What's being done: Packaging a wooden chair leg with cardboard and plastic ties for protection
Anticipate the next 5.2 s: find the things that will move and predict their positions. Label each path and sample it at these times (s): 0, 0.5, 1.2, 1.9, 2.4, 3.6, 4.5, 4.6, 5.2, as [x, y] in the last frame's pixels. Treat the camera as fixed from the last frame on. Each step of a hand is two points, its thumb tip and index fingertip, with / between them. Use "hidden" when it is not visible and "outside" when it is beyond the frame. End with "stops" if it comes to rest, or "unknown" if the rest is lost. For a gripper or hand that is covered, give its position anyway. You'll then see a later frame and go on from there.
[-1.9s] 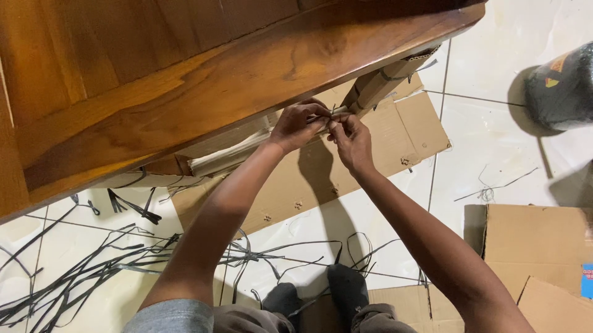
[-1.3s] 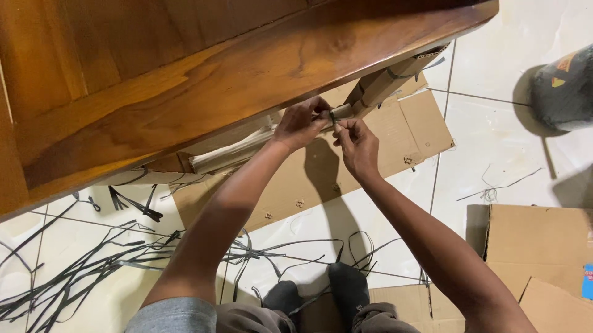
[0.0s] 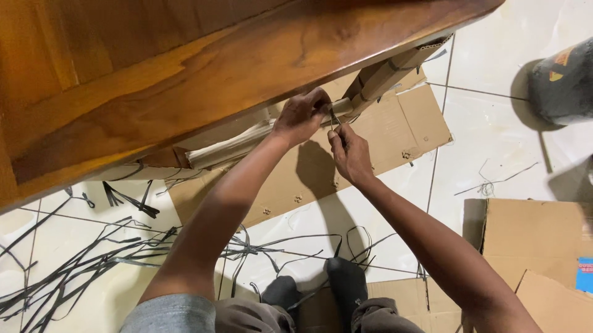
short black plastic tie: [333, 116] [329, 148] stops
short black plastic tie: [358, 237] [358, 237] [358, 237] [348, 195] [323, 182] [308, 168] [290, 185] [291, 186] [285, 174]
left hand: [327, 108]/[328, 105] [307, 121]/[308, 117] [299, 160]/[303, 157] [325, 173]/[327, 158] [307, 148]/[309, 158] [293, 136]/[284, 123] [285, 133]/[283, 126] [287, 130]/[286, 129] [283, 123]/[277, 127]
right hand: [332, 132]/[334, 143] [344, 165]/[349, 169] [358, 178]/[357, 173] [350, 172]/[351, 169] [336, 165]/[338, 165] [319, 160]/[320, 164] [293, 152]/[304, 152] [294, 152]/[303, 152] [287, 166]/[287, 173]

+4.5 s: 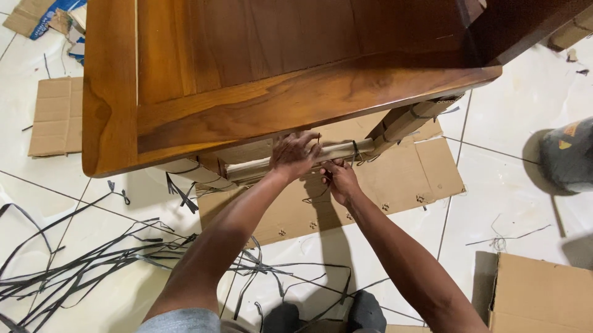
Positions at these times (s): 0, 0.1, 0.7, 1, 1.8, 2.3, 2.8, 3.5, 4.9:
short black plastic tie: [318, 176] [318, 176] [315, 160] [319, 146] [320, 144] [316, 148] stops
right hand: [323, 163]/[333, 164] [323, 163]/[331, 164] [316, 172]/[315, 179] [324, 138]/[324, 143] [330, 118]/[330, 115] [319, 164]/[327, 152] [314, 162]/[313, 175] [323, 170]/[324, 169] [318, 170]/[317, 167]

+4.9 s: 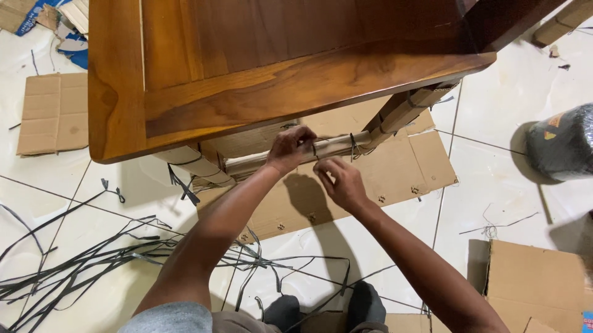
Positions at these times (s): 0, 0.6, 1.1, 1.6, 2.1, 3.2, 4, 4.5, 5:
left hand: [313, 141]/[315, 138] [320, 144]/[321, 145] [320, 150]/[319, 148] [317, 149]/[319, 146] [319, 147]/[316, 148] [309, 139]/[305, 141] [309, 136]/[305, 137] [312, 141]/[307, 143] [315, 144]/[309, 144]
right hand: [318, 171]/[317, 169] [319, 167]/[318, 167] [326, 151]/[330, 147] [322, 154]/[323, 155] [325, 148]/[326, 155] [325, 166]/[320, 160] [322, 168]/[317, 164] [321, 151]/[317, 146] [316, 153]/[312, 149]

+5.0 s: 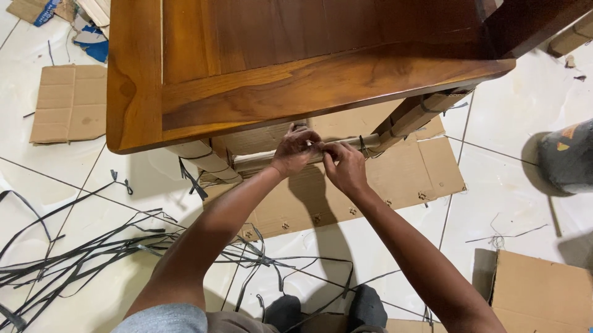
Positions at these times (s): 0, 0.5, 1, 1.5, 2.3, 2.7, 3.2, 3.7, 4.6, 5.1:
right hand: [325, 155]/[322, 150] [327, 150]/[326, 148] [326, 149]/[327, 148] [328, 148]/[333, 147] [327, 151]/[328, 151] [328, 150]/[326, 152] [328, 151]/[326, 152] [328, 149]/[326, 150] [330, 162]/[331, 165] [329, 165]/[332, 173]

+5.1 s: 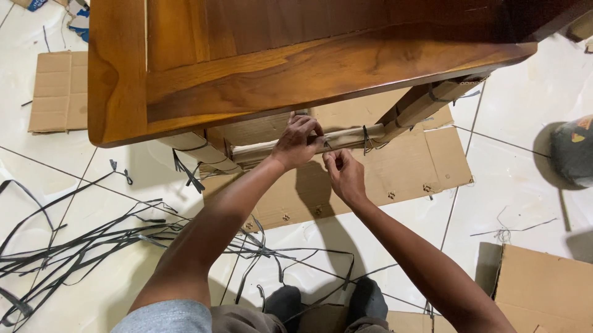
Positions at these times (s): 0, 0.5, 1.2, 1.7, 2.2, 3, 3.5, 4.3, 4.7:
short black plastic tie: [327, 145] [329, 146] [349, 109] stops
long black plastic tie: [381, 269] [381, 269] [381, 269] [405, 223] [397, 186] [372, 159] [314, 169] [314, 154] [317, 162]
bunch of black plastic straps: [99, 244] [99, 244] [99, 244] [99, 244] [99, 244] [99, 244] [99, 244] [99, 244] [145, 221]
left hand: [322, 139]/[320, 137] [325, 139]/[320, 137] [331, 131]/[328, 122] [357, 174]/[360, 170] [386, 182]/[391, 169] [313, 161]/[312, 168] [265, 206]/[268, 195] [295, 222]/[283, 219] [287, 210]/[287, 220]
right hand: [327, 156]/[329, 165] [328, 161]/[331, 168] [360, 188]/[362, 188] [409, 223]/[414, 219] [395, 183]/[395, 185] [426, 161]/[427, 161] [356, 211]/[348, 201] [350, 149]/[355, 149] [353, 170]/[356, 168]

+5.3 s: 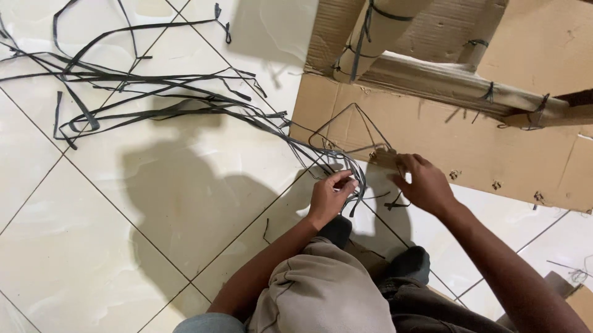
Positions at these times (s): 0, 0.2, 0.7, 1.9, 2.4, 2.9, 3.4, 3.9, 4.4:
long black plastic tie: [371, 125] [352, 121] [352, 121] [352, 121] [352, 121] [352, 121] [352, 121] hidden hidden
bunch of black plastic straps: [204, 100] [192, 97] [177, 94] [161, 106] [148, 116] stops
small creased cardboard piece: outside outside outside outside outside outside outside outside [189, 26]
left hand: [354, 182]/[351, 176] [330, 177]/[328, 171] [292, 149]/[309, 122] [166, 149]/[146, 144] [208, 177]/[189, 163] [183, 137]/[156, 131] [180, 126]/[155, 127] [188, 126]/[165, 125] [189, 132]/[163, 127]
right hand: [396, 179]/[399, 164] [382, 183]/[386, 157] [358, 211]/[352, 189] [368, 205]/[363, 189] [375, 183]/[371, 165] [329, 145]/[319, 128] [226, 55]/[218, 30] [235, 4]/outside [234, 94]/[210, 78]

